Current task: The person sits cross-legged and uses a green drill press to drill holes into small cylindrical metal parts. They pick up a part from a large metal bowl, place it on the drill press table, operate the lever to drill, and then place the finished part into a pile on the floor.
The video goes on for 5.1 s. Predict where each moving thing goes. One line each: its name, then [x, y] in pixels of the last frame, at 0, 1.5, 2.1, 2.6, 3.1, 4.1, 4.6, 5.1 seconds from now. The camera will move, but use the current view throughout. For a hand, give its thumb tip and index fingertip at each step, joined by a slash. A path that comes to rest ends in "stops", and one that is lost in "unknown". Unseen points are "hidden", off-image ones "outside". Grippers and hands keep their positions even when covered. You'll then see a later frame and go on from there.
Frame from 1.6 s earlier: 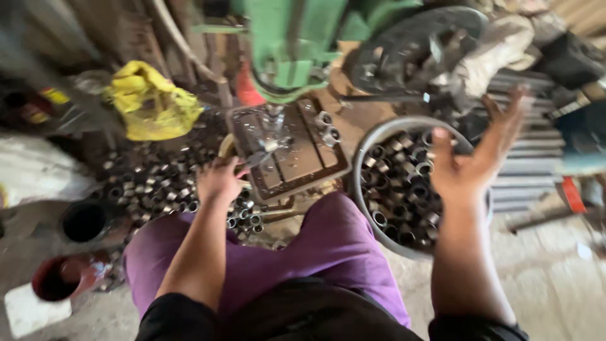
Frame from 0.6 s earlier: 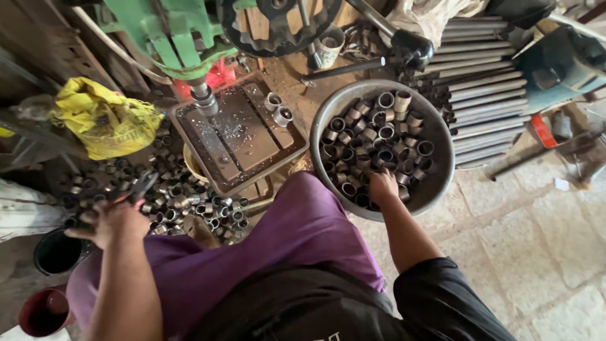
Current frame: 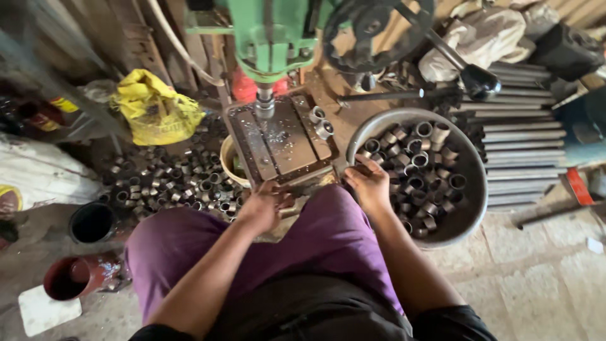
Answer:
red-handled pliers: [295, 187] [246, 160] [249, 158] [250, 156] [248, 155] [246, 153] [249, 158] [253, 159]
drill press feed wheel with levers: [377, 21] [391, 43] [393, 44] [395, 49] [383, 46] [379, 45] [392, 53] [394, 51]
short steel sleeve: [343, 170] [261, 144] [263, 142] [264, 142] [262, 140] [261, 137] [264, 143] [268, 144]
left hand: [276, 209]/[289, 197] [240, 168]/[228, 165] [242, 165]/[230, 163] [243, 163]/[229, 162] [241, 162]/[227, 158] [239, 160]/[225, 156] [244, 164]/[230, 163] [246, 164]/[233, 164]
right hand: [348, 171]/[353, 157] [419, 80]/[432, 76] [410, 89]/[409, 98] [392, 93]/[390, 103] [383, 90]/[387, 102] [380, 89]/[379, 96] [391, 54]/[386, 56] outside

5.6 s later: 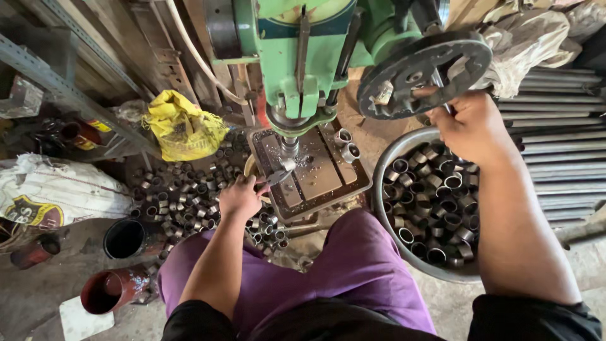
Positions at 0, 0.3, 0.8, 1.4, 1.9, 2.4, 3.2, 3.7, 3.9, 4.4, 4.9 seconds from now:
red-handled pliers: [273, 179] [274, 177] [274, 178] [267, 179] [217, 206] [243, 205] [298, 206] [294, 207] [277, 192] [275, 181] [275, 180]
drill press feed wheel with levers: [424, 76] [426, 75] [422, 78] [432, 83] [417, 84] [417, 84] [417, 84] [417, 84] [417, 84] [437, 81] [432, 80]
short steel sleeve: hidden hidden hidden hidden hidden hidden [321, 188] [321, 190] [294, 179] [288, 166] [287, 165]
left hand: [267, 187]/[253, 185] [268, 186]/[254, 183] [269, 186]/[254, 184] [258, 189]/[247, 177] [210, 216]/[210, 204] [228, 221]/[234, 207] [274, 228]/[291, 218] [270, 225]/[281, 208] [262, 205]/[259, 194] [261, 194]/[261, 180] [265, 190]/[262, 180]
right hand: [434, 110]/[420, 95] [435, 104]/[432, 90] [437, 120]/[452, 104] [442, 192]/[542, 157] [467, 228]/[474, 223] [453, 219]/[461, 220] [327, 201]/[334, 192] [320, 200]/[325, 184] [342, 187]/[344, 172] [506, 96]/[522, 85] [454, 122]/[458, 129]

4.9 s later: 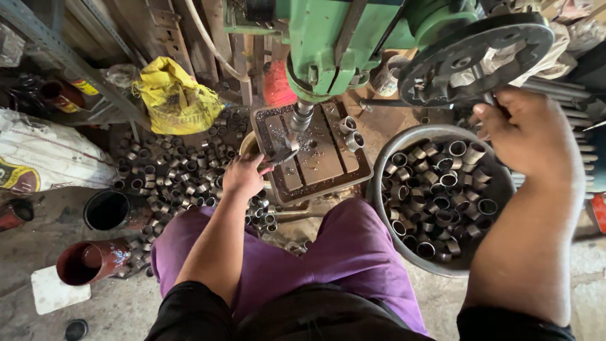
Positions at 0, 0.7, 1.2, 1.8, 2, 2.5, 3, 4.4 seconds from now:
drill press feed wheel with levers: [473, 61] [467, 59] [455, 59] [452, 58] [454, 58] [461, 58] [466, 61] [476, 65]
right hand: [476, 110]/[479, 117] [445, 103]/[445, 112] [440, 101]/[441, 107] [438, 101]/[438, 102] [439, 101]/[439, 100] [439, 96]/[438, 101] [445, 91]/[439, 98] outside

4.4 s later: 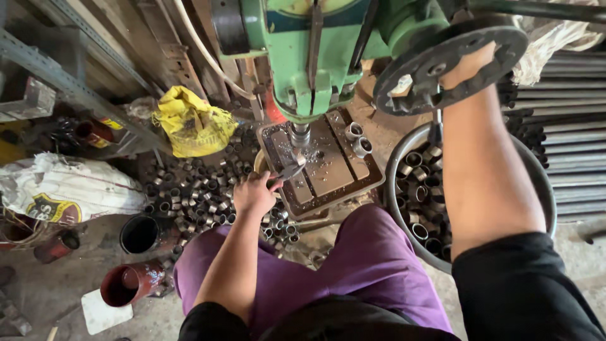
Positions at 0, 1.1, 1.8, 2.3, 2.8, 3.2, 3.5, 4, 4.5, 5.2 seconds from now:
red-handled pliers: [287, 173] [287, 175] [288, 174] [283, 172] [268, 180] [215, 204] [202, 196] [255, 200] [324, 205] [302, 190]
drill press feed wheel with levers: [449, 68] [444, 67] [441, 61] [433, 91] [453, 78] stops
short steel sleeve: [299, 159] [299, 161] [300, 161] [301, 155] [284, 163] [227, 190] [213, 176] hidden hidden hidden
short steel sleeve: hidden hidden hidden hidden hidden hidden [426, 184] [405, 176] [342, 185] [317, 176]
left hand: [281, 182]/[271, 177] [280, 183]/[271, 178] [281, 183]/[268, 179] [270, 185]/[268, 175] [254, 197]/[251, 184] [224, 208]/[207, 202] [207, 207]/[186, 199] [252, 224]/[255, 208] [305, 236]/[311, 216] [283, 202]/[280, 197]
right hand: outside [457, 116]/[458, 91] [429, 111]/[434, 94] [548, 122]/outside [480, 154]/[478, 143] [410, 182]/[409, 181] [423, 182]/[426, 178] [410, 174]/[408, 170] [352, 192]/[350, 190] [368, 180]/[367, 165]

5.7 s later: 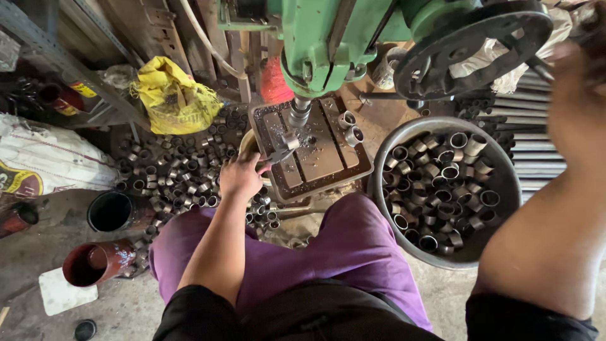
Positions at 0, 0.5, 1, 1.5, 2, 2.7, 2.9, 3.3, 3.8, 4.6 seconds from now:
right hand: [554, 65]/[562, 76] [462, 106]/[460, 106] [447, 101]/[447, 101] [443, 101]/[443, 103] [440, 101]/[441, 102] [438, 99]/[438, 99] [435, 98]/[435, 101] [450, 65]/[444, 63] [462, 23]/[461, 24] [465, 112]/[458, 101]

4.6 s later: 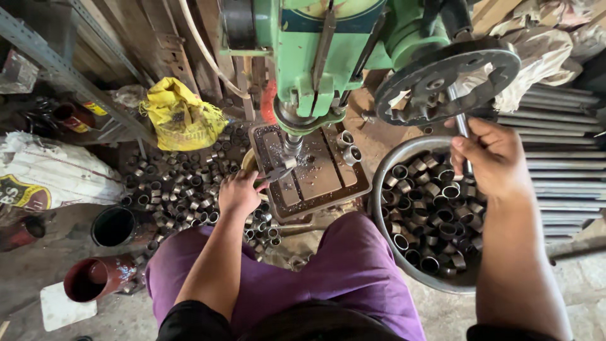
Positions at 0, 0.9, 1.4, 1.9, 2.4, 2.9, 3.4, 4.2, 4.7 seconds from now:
red-handled pliers: [275, 175] [277, 173] [270, 180] [207, 182] [233, 184] [321, 202] [318, 208] [310, 203] [280, 178]
drill press feed wheel with levers: [447, 83] [452, 106] [450, 83] [451, 78] [451, 78] [451, 78] [451, 78] [451, 78] [452, 98]
short steel sleeve: [290, 162] [292, 160] [285, 164] [226, 170] hidden hidden hidden hidden hidden
short steel sleeve: hidden hidden hidden hidden hidden [371, 193] [337, 198] [329, 192] [294, 164]
left hand: [266, 182]/[256, 177] [270, 183]/[259, 179] [251, 198]/[251, 176] [209, 197]/[195, 182] [222, 215]/[219, 200] [291, 227]/[300, 217] [290, 236]/[305, 227] [286, 222]/[297, 221] [273, 185]/[262, 180]
right hand: [455, 139]/[448, 127] [535, 195]/[601, 148] [536, 187]/[572, 161] [453, 219]/[460, 213] [447, 233]/[446, 227] [379, 204]/[379, 189] [345, 206]/[344, 192] [344, 198]/[344, 187] [521, 179]/[529, 158]

